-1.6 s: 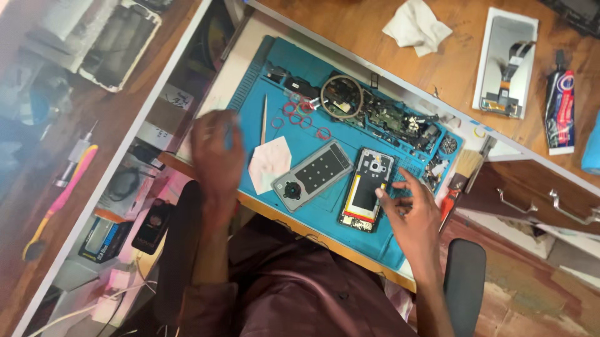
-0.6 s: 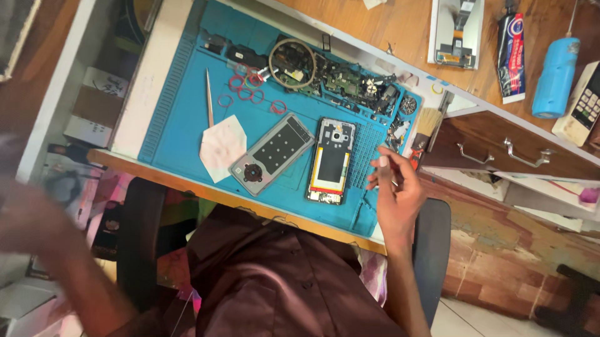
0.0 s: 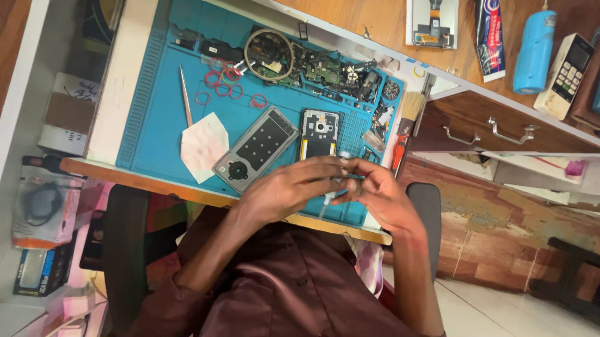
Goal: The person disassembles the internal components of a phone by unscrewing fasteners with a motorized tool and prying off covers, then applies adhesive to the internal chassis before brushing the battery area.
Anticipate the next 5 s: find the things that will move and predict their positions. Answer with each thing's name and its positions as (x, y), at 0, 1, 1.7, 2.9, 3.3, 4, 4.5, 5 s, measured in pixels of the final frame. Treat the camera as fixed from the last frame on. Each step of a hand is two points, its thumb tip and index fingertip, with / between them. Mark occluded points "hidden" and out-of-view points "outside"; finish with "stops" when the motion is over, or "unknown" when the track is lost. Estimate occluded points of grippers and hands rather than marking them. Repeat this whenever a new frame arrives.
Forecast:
silver precision screwdriver: (336, 182) (373, 124) (365, 140) (385, 133) (382, 133) (395, 130) (393, 125) (382, 134)
gray phone back cover: (257, 150) (260, 148) (252, 145) (280, 135) stops
left hand: (317, 194)/(343, 182) (308, 163)/(306, 136) (273, 164)/(299, 115) (286, 179)/(303, 167) (292, 163)/(301, 149) (329, 154)/(327, 136) (330, 161)/(334, 148) (329, 160)/(333, 148)
right hand: (347, 194)/(338, 167) (365, 128)/(397, 100) (375, 146)/(372, 120) (371, 139)/(380, 112) (377, 142)/(380, 111) (366, 138)/(404, 108) (371, 132)/(398, 104) (373, 143)/(378, 117)

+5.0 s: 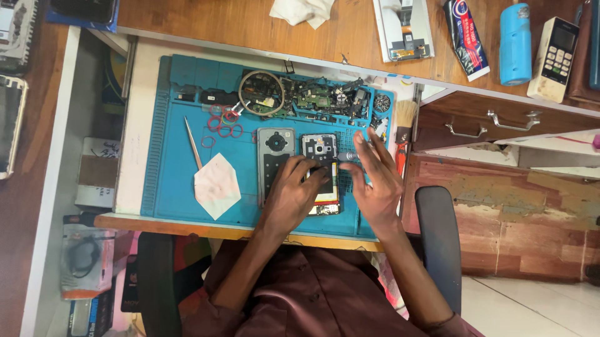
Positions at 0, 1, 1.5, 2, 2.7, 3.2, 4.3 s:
silver precision screwdriver: (349, 156) (340, 149) (329, 157) (329, 160) (333, 156) (323, 154) hidden
left hand: (323, 181)/(324, 169) (317, 175)/(309, 157) (318, 176)/(311, 158) (312, 169)/(309, 159) (307, 169)/(306, 160) (278, 178)/(272, 173) (275, 174)/(270, 168)
right hand: (360, 159)/(357, 136) (338, 154)/(353, 124) (341, 157)/(330, 138) (347, 161)/(336, 140) (334, 159)/(352, 129) (322, 158)/(337, 131) (322, 160)/(300, 144)

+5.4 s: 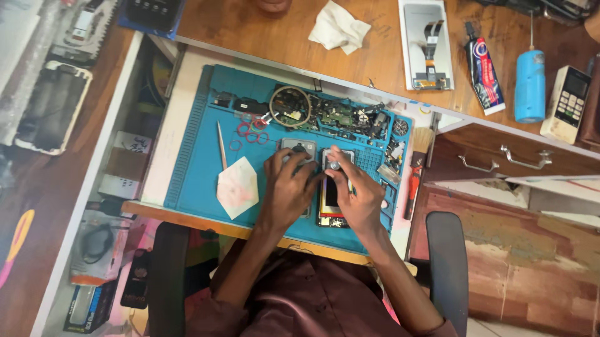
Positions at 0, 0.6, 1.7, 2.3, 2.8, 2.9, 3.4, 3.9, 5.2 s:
silver precision screwdriver: (333, 164) (346, 162) (343, 160) (343, 161) (343, 163) (340, 163) (342, 161) (330, 165) (334, 158)
right hand: (333, 170)/(338, 147) (343, 165)/(360, 141) (341, 164)/(356, 138) (343, 172)/(337, 150) (341, 167)/(355, 143) (339, 167)/(353, 142) (341, 166)/(352, 141) (345, 170)/(336, 149) (330, 162)/(339, 139)

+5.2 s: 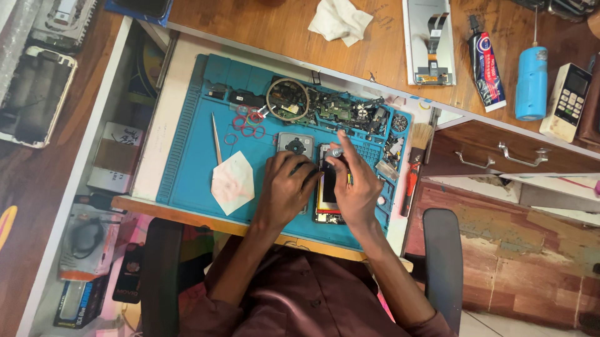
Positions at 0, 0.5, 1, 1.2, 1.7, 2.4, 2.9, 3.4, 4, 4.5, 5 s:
silver precision screwdriver: (335, 153) (333, 152) (332, 152) (340, 150) (341, 148) (340, 149) (338, 150) (346, 135) (331, 141) (336, 139) (339, 144)
left hand: (318, 176)/(314, 166) (310, 170)/(310, 162) (310, 168)/(310, 159) (314, 169)/(310, 159) (314, 172)/(311, 162) (309, 167)/(309, 160) (314, 168)/(310, 162) (295, 175)/(295, 167) (296, 175)/(295, 167) stops
right hand: (330, 157)/(341, 133) (346, 155)/(337, 133) (334, 157)/(337, 134) (334, 155)/(349, 128) (339, 153)/(350, 126) (344, 157)/(333, 135) (336, 154)/(357, 123) (341, 141)/(360, 113) (339, 143)/(330, 123) (353, 138)/(341, 119) (357, 143)/(340, 124)

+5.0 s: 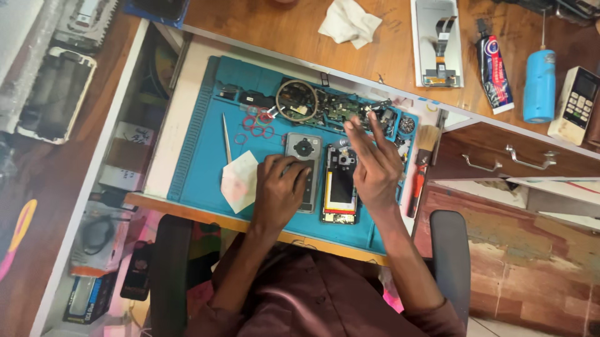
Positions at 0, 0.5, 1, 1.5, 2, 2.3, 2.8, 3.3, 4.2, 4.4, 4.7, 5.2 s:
silver precision screwdriver: (345, 143) (356, 136) (377, 134) (363, 137) (356, 142) (353, 143) (357, 141) (355, 144) (373, 139) (374, 139) (371, 139) (358, 153)
left hand: (306, 172)/(305, 165) (313, 167)/(311, 157) (326, 166)/(317, 167) (311, 174)/(301, 172) (310, 171)/(304, 169) (309, 169)/(305, 168) (308, 169)/(304, 167) (307, 169)/(302, 167) (312, 163)/(310, 158) (315, 165)/(312, 161) (319, 166)/(316, 162) (328, 169)/(323, 161)
right hand: (363, 143)/(347, 123) (348, 141)/(370, 112) (371, 137)/(395, 110) (360, 142)/(370, 117) (352, 146)/(359, 127) (351, 147)/(354, 130) (369, 148)/(367, 121) (370, 149)/(364, 122) (371, 144)/(394, 119) (370, 144)/(395, 119) (368, 144)/(391, 119) (359, 156)/(381, 128)

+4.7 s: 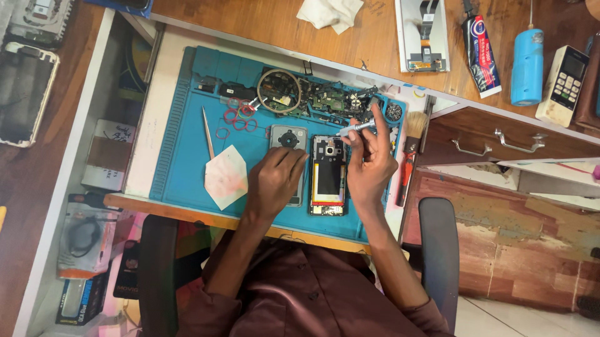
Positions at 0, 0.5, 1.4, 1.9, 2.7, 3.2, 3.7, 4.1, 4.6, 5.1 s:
silver precision screwdriver: (356, 127) (343, 142) (354, 137) (349, 139) (374, 144) (360, 148) (349, 150) (354, 143) (352, 146) (360, 145)
left hand: (305, 157)/(301, 153) (313, 159)/(308, 152) (292, 159)/(285, 158) (292, 158)/(287, 155) (312, 158)/(312, 153) (290, 162)/(284, 157) (291, 162)/(286, 158) (321, 169)/(316, 166) stops
right hand: (353, 133)/(375, 106) (344, 145)/(366, 115) (351, 142)/(371, 116) (356, 145)/(357, 119) (365, 147)/(397, 121) (351, 152)/(371, 130) (363, 153)/(354, 131) (354, 154)/(357, 127) (370, 152)/(366, 123) (353, 149)/(377, 120)

